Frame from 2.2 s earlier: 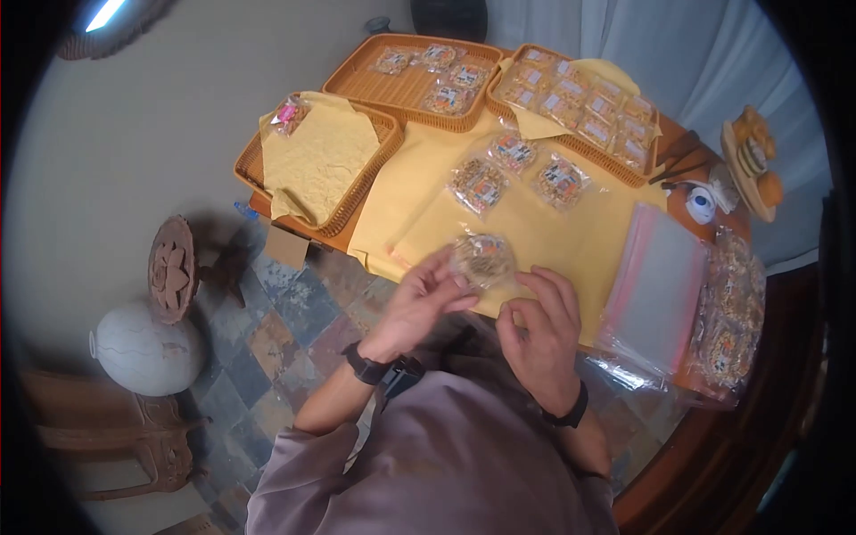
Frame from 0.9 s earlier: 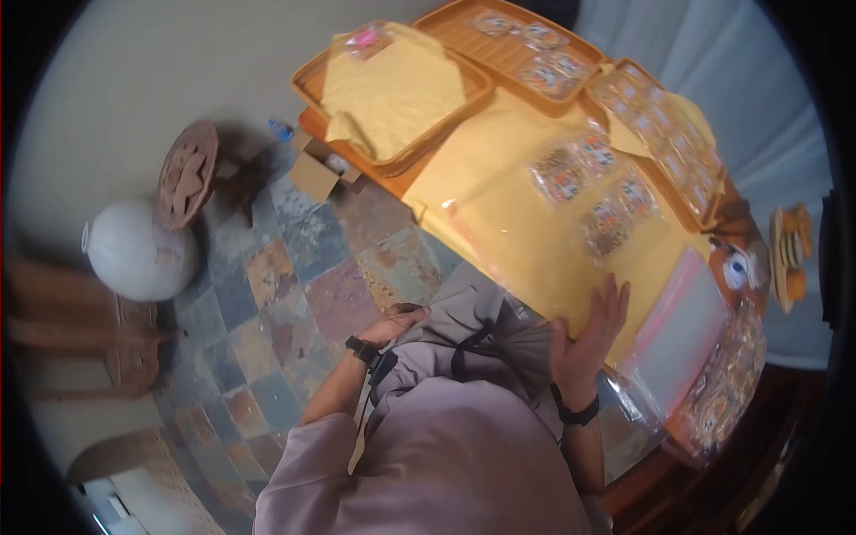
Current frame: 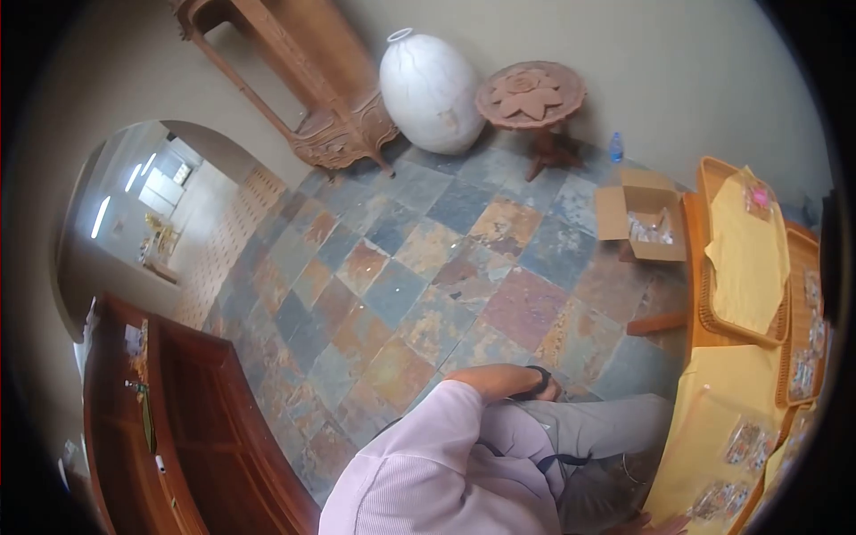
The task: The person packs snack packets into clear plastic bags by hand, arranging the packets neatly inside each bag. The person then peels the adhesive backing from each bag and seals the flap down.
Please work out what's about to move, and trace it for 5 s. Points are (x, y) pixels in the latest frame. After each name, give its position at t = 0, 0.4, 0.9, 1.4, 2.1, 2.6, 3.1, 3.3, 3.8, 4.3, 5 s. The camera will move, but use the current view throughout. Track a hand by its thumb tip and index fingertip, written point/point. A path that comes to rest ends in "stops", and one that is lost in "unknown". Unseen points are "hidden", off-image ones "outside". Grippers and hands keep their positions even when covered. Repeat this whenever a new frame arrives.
left hand: (539, 411)/(534, 411) (547, 392)/(542, 395) (532, 389)/(532, 384) (664, 485)/(676, 481) unknown
right hand: (652, 510)/(681, 512) (651, 507)/(681, 509) (651, 505)/(683, 513) (649, 516)/(681, 524) (652, 514)/(681, 526) (632, 510)/(655, 515) (652, 513)/(677, 527) (661, 519)/(685, 532) (657, 514)/(682, 530) stops

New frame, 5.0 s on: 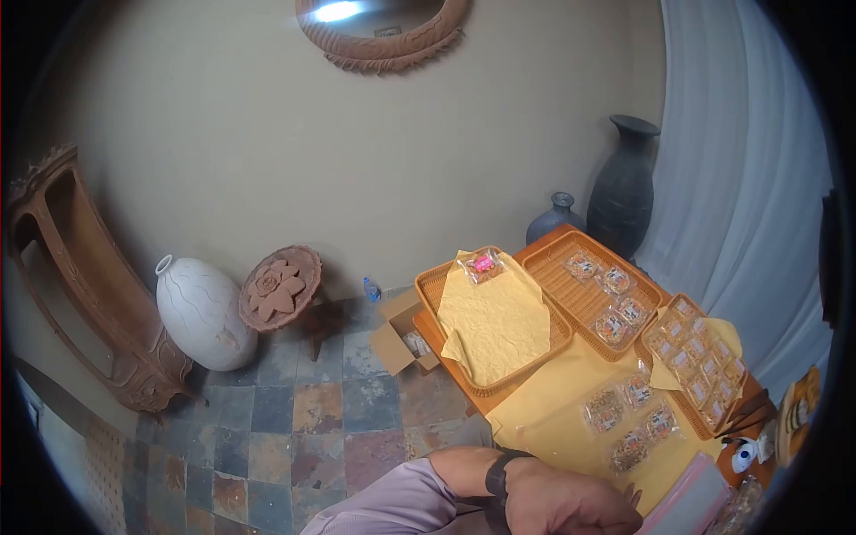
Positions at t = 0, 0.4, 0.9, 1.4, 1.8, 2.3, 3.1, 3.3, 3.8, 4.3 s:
left hand: outside outside/(568, 534) outside outside outside outside outside outside/(577, 534) outside/(586, 530) outside/(575, 529)

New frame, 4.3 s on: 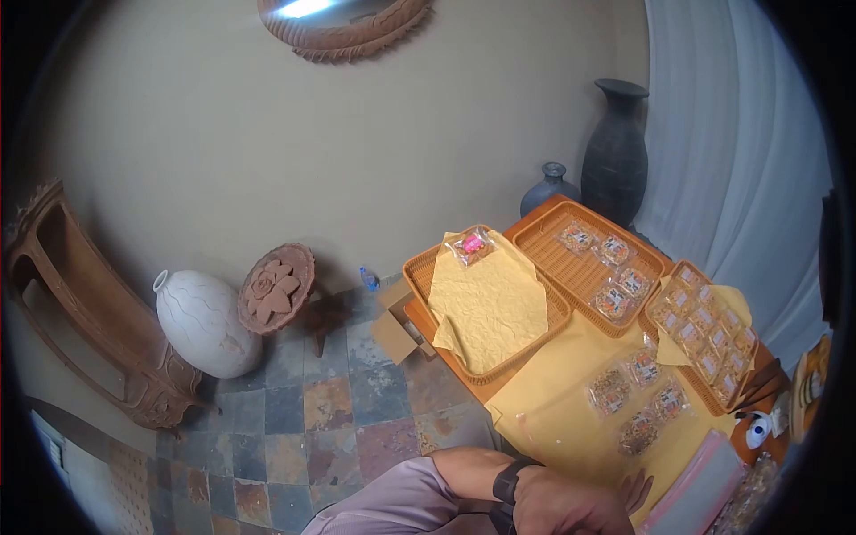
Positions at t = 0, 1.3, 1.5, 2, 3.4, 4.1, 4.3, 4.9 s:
left hand: outside outside/(579, 531) outside/(584, 534) outside/(572, 531) (400, 394)/(382, 390) (430, 399)/(426, 386) (455, 418)/(457, 408) outside

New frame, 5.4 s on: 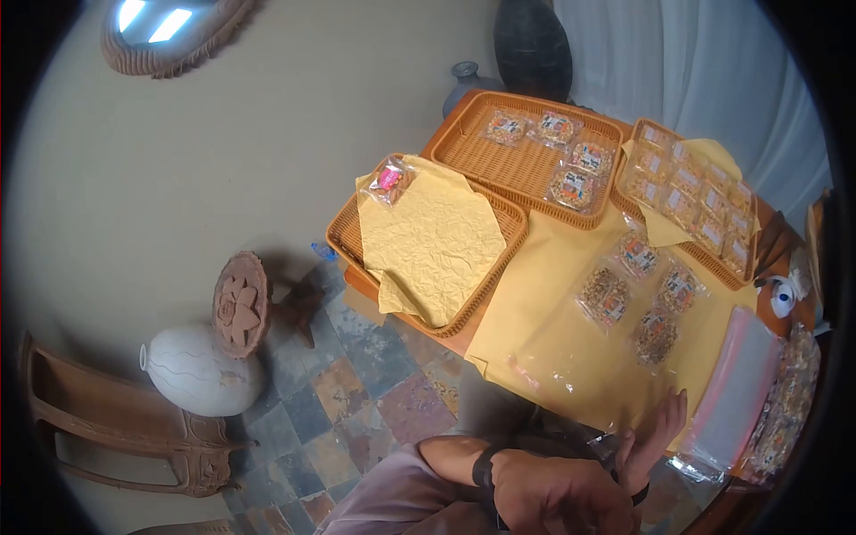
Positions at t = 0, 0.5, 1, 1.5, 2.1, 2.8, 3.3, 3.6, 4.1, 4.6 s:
left hand: outside outside outside/(552, 513) (578, 436)/(542, 409) (508, 385)/(464, 381) (466, 399)/(424, 395) (438, 378)/(404, 383) outside/(525, 532) outside outside

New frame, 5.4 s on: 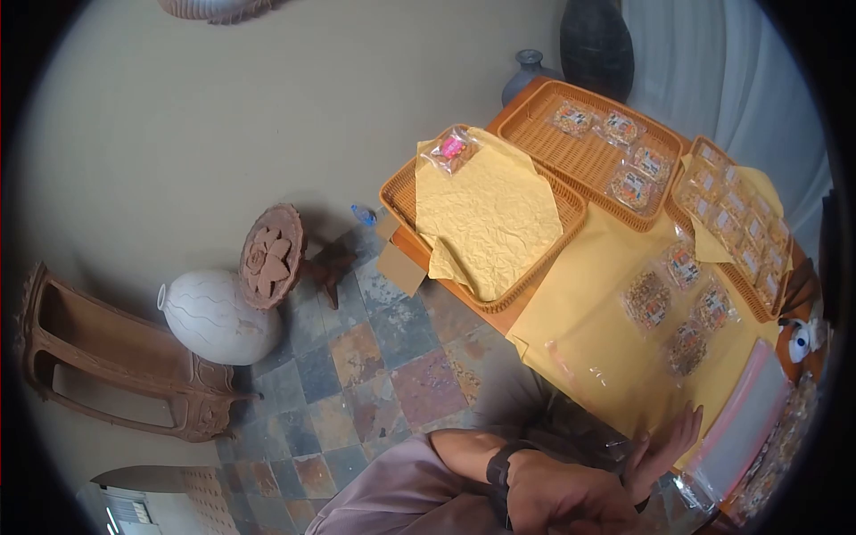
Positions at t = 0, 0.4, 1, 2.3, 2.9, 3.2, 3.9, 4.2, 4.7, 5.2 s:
left hand: outside outside/(561, 525) (555, 381)/(506, 372) (449, 338)/(451, 320) outside outside outside outside outside/(583, 534) outside/(578, 528)

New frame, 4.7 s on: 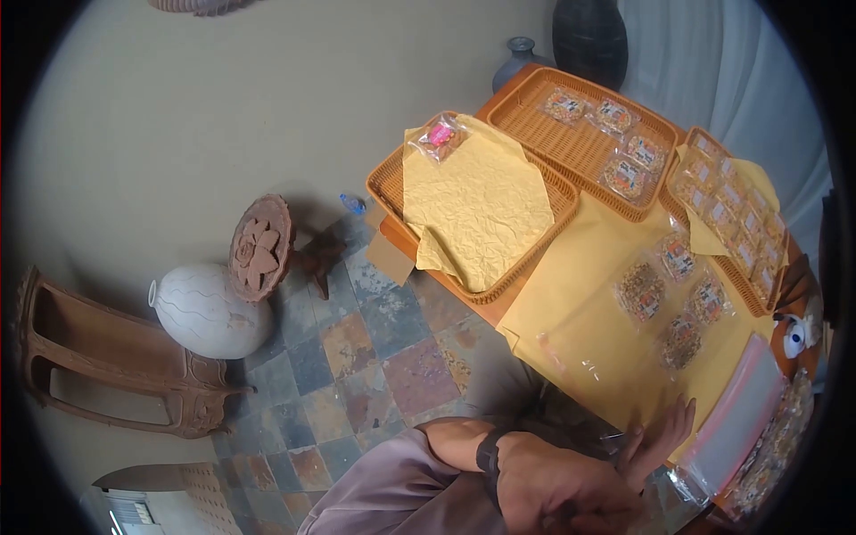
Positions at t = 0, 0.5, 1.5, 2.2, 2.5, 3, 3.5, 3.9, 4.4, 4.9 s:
left hand: outside outside/(569, 531) outside outside outside outside outside/(567, 534) outside outside unknown

